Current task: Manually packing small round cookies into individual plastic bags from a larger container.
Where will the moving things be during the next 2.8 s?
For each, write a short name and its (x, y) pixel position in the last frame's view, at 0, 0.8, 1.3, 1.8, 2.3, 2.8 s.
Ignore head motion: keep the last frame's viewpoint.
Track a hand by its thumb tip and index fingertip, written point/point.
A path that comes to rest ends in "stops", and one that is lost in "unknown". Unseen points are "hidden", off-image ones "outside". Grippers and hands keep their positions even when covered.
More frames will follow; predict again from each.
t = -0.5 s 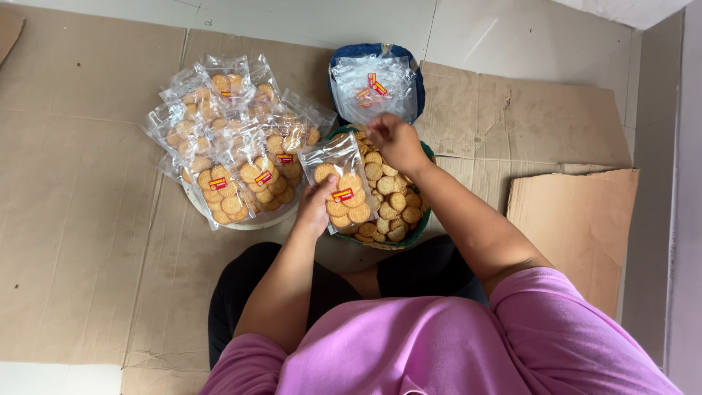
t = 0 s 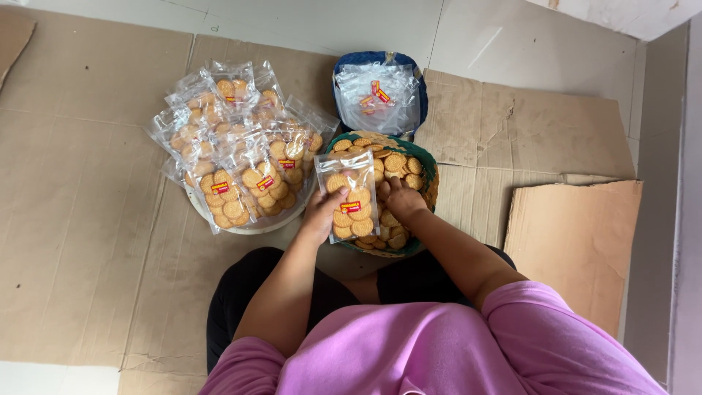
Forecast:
clear plastic bag of cookies with red label: (349, 197) (358, 204) stops
small round cookie: hidden (372, 155) (371, 181) (376, 184) (369, 186) (368, 194)
left hand: (349, 186)/(348, 182) (361, 202)/(360, 193) (362, 203)/(361, 191) (364, 203)/(364, 188) (358, 196)/(358, 184) (365, 208)/(359, 186)
right hand: (396, 201)/(391, 188) (376, 159)/(372, 143) (375, 184)/(363, 176) (373, 180)/(370, 181) (369, 188)/(365, 175) (373, 190)/(356, 181)

